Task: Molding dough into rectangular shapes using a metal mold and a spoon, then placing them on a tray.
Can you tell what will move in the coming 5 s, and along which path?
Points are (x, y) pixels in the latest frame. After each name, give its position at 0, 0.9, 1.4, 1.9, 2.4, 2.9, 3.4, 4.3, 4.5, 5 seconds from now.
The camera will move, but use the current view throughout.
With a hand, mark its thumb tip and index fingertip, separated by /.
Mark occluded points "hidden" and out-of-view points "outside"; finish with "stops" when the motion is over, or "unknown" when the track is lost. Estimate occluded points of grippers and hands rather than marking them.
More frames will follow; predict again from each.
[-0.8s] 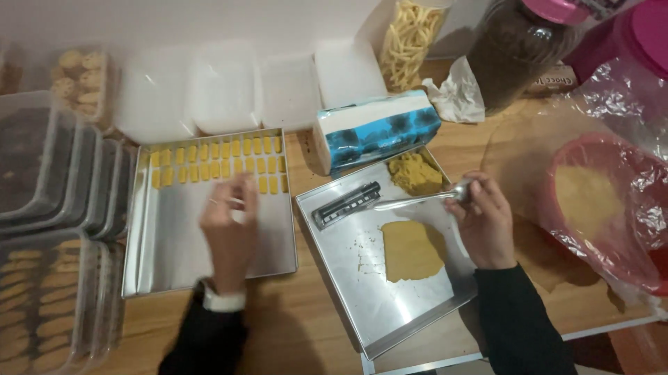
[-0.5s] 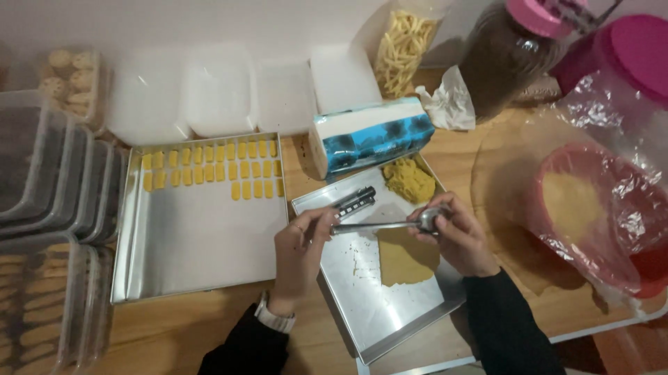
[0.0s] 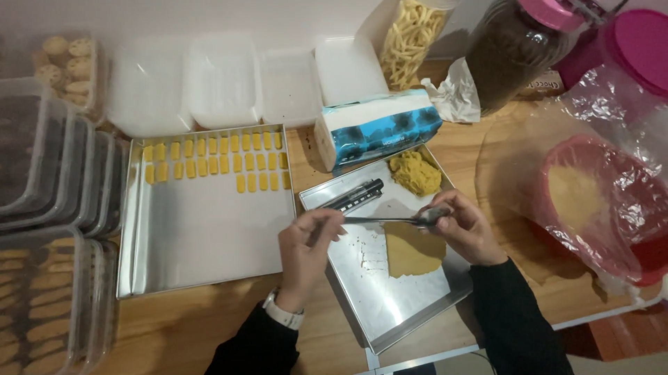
metal spoon: (395, 220) (334, 229) (313, 222) (301, 219) (301, 226) (312, 227) stops
metal dough mold with black handle: (352, 199) (352, 199) (352, 199) (348, 199) (399, 181) (433, 237) (405, 251) stops
left hand: (338, 216)/(340, 213) (275, 196)/(282, 191) (320, 208)/(355, 219) (292, 203)/(324, 213) (300, 206)/(325, 219) (315, 207)/(337, 227) (321, 207)/(345, 232) stops
right hand: (440, 214)/(433, 200) (358, 256)/(338, 231) (335, 273)/(344, 238) (362, 204)/(348, 190) (412, 196)/(412, 174) (460, 244)/(459, 230) (421, 276)/(420, 248) (417, 275)/(419, 246) (416, 274)/(417, 245) (411, 277)/(415, 248)

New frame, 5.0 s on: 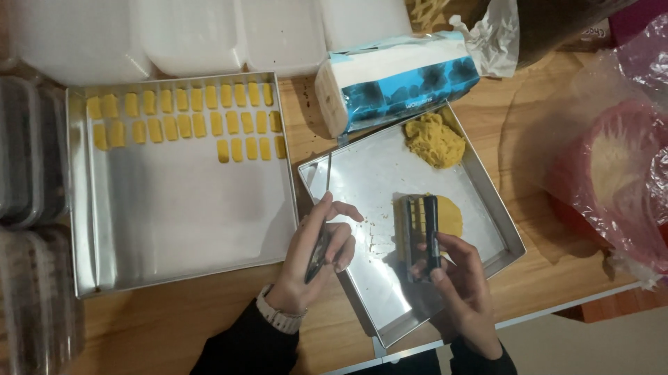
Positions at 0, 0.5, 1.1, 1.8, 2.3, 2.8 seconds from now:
metal spoon: (325, 220) (366, 219) (415, 218) (398, 215) stops
metal dough mold with black handle: (421, 237) (422, 244) (440, 234) (430, 232) stops
left hand: (329, 196)/(361, 222) (374, 229)/(386, 251) (449, 223)/(434, 251) (432, 221)/(426, 234) (431, 217)/(427, 229) (427, 216)/(424, 228)
right hand: (433, 273)/(437, 238) (416, 299)/(437, 262) (427, 295)/(452, 275) (432, 280)/(441, 267) (431, 278)/(436, 271) (435, 278)/(437, 272)

